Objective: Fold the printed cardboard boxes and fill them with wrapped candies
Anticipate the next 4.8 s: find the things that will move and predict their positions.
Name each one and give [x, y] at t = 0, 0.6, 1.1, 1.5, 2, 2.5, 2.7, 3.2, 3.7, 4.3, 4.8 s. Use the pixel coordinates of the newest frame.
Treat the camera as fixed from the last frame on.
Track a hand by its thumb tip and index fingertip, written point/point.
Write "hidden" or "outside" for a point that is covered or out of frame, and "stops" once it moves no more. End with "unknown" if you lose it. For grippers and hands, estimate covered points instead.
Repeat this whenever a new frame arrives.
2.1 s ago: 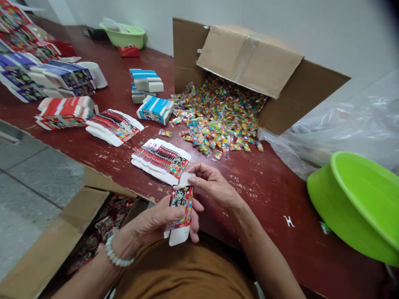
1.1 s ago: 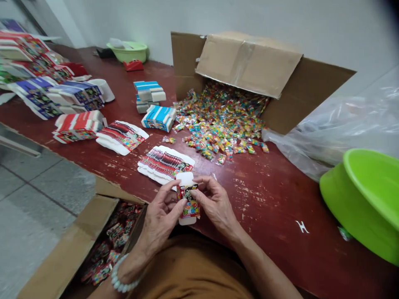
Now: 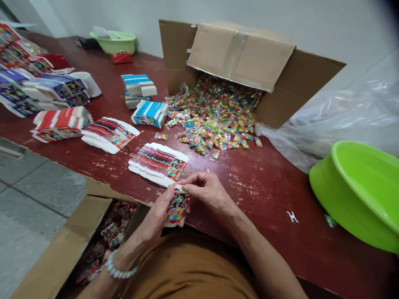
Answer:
red printed candy box: [178, 206] [181, 230] [153, 232] [177, 214] [178, 217] [175, 217] [174, 220] [133, 225] hidden hidden hidden
red printed candy box: [176, 169] [176, 169] [176, 169] [176, 169] [176, 169] [176, 169] [176, 169] [176, 169] [171, 170] [176, 204] [186, 200]
left hand: [176, 185]/[191, 193] [182, 216]/[184, 208] [160, 240]/[165, 230] [187, 215]/[186, 197] [183, 196]/[184, 190] [174, 187]/[188, 189] [177, 190]/[187, 189] [137, 208]/[139, 200] unknown
right hand: [180, 187]/[182, 189] [211, 158]/[209, 154] [207, 165]/[213, 161] [178, 194]/[182, 195] [182, 199]/[181, 195] [182, 198]/[184, 202] [182, 203]/[182, 207] [178, 177]/[180, 168] [184, 161]/[190, 161] [185, 186]/[181, 176] [187, 184]/[188, 179]

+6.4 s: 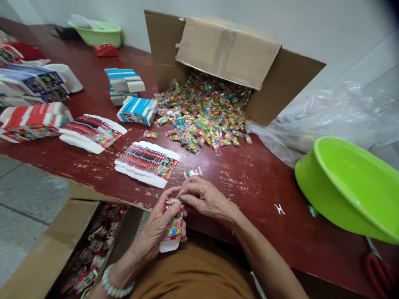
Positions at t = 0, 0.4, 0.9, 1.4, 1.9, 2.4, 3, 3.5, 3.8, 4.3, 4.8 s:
red printed candy box: [172, 223] [141, 250] [155, 217] [162, 210] [167, 216] [165, 215] [128, 223] hidden hidden hidden hidden
red printed candy box: [166, 169] [166, 169] [166, 169] [166, 169] [166, 169] [166, 169] [166, 169] [164, 169] [163, 193] [167, 197] [173, 194]
wrapped colorful candy: [193, 173] [192, 175] [171, 200] [168, 199] hidden hidden hidden hidden hidden hidden hidden
left hand: [181, 200]/[180, 190] [142, 254]/[140, 246] [161, 223]/[167, 208] [168, 219]/[172, 198] [172, 198]/[175, 193] [160, 183]/[179, 183] [131, 201]/[138, 194] [124, 199]/[116, 185] [161, 196]/[172, 188] [181, 204]/[182, 208] [174, 193]/[157, 174]
right hand: [183, 192]/[180, 194] [190, 179]/[194, 176] [173, 196]/[169, 189] [171, 189]/[175, 190] [169, 202]/[170, 194] [170, 195]/[174, 200] [164, 186]/[164, 180] [173, 161]/[182, 157] [180, 169]/[184, 167] [178, 183]/[176, 172] [177, 182]/[181, 171]

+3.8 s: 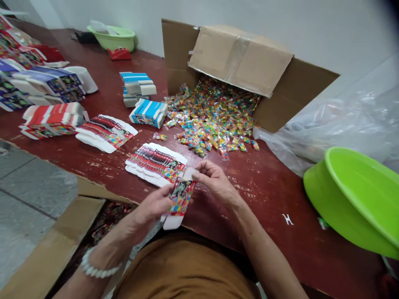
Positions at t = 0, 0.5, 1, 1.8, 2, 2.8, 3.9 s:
red printed candy box: [180, 198] [181, 202] [185, 198] [179, 212] [175, 213] [175, 211] [149, 256]
wrapped colorful candy: hidden hidden hidden [227, 154] [227, 154] [227, 154] [218, 165]
left hand: [175, 199]/[183, 191] [193, 209]/[193, 212] [186, 197]/[168, 177] [179, 193]/[177, 187] [175, 187]/[187, 197] [174, 187]/[187, 206] [150, 266]/[154, 252]
right hand: [192, 173]/[195, 172] [191, 188]/[188, 176] [188, 186]/[191, 175] [185, 192]/[187, 193] [183, 194]/[184, 199] [181, 192]/[179, 195] [221, 167]/[214, 163]

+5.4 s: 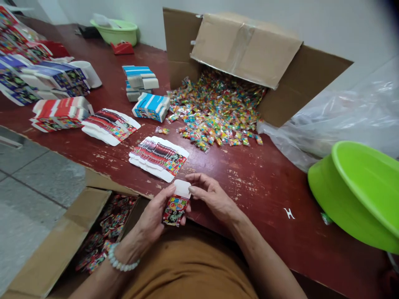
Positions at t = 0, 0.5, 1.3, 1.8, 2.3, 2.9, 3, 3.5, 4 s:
red printed candy box: [176, 207] [169, 211] [160, 214] [111, 216] hidden hidden hidden hidden hidden
red printed candy box: [175, 163] [175, 163] [175, 163] [175, 163] [177, 168] [173, 207] [170, 206] [177, 190] [170, 210]
left hand: [180, 186]/[190, 192] [165, 178]/[184, 186] [165, 183]/[179, 188] [114, 196]/[117, 193] [157, 179]/[153, 165] [180, 218]/[189, 209] [183, 216]/[188, 211] [179, 194]/[174, 185] [167, 194]/[168, 191]
right hand: [186, 188]/[183, 181] [176, 194]/[174, 198] [169, 198]/[165, 203] [178, 164]/[183, 151] [187, 156]/[190, 158] [180, 180]/[176, 176] [180, 180]/[176, 174] [179, 182]/[178, 187] [175, 187]/[177, 190]

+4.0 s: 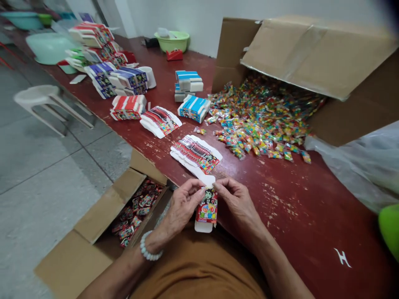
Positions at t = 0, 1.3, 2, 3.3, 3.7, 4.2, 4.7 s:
red printed candy box: [207, 206] [201, 204] [181, 233] [200, 209] [197, 210] [195, 213] [194, 212]
wrapped colorful candy: hidden hidden [241, 154] [203, 200] hidden hidden hidden
left hand: [208, 190]/[206, 188] [202, 181]/[213, 179] [179, 235]/[181, 224] [202, 220]/[209, 200] [201, 187]/[210, 184] [194, 180]/[212, 182] [193, 179]/[213, 185]
right hand: [214, 185]/[214, 190] [209, 193]/[208, 197] [237, 161]/[237, 156] [209, 203]/[205, 202] [210, 192]/[212, 178] [204, 199]/[200, 202] [201, 196]/[202, 200]

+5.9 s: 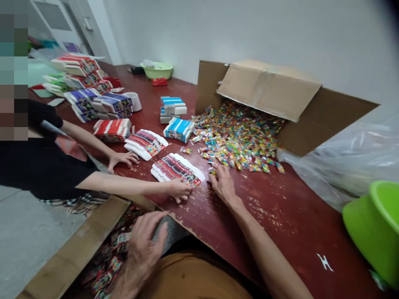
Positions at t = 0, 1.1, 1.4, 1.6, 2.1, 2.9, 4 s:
red printed candy box: [191, 179] [201, 165] [218, 183] [220, 221] [223, 225] [218, 222] [210, 223]
left hand: [162, 222]/[166, 215] [180, 217]/[187, 217] [185, 208]/[184, 196] [216, 206]/[226, 219] [229, 225]/[226, 231] [211, 209]/[205, 199] [202, 196]/[217, 204]
right hand: [211, 174]/[211, 166] [214, 159]/[214, 165] [233, 170]/[234, 173] [224, 190]/[225, 192] [220, 196]/[216, 188] [216, 200]/[215, 203] [213, 205]/[209, 205]

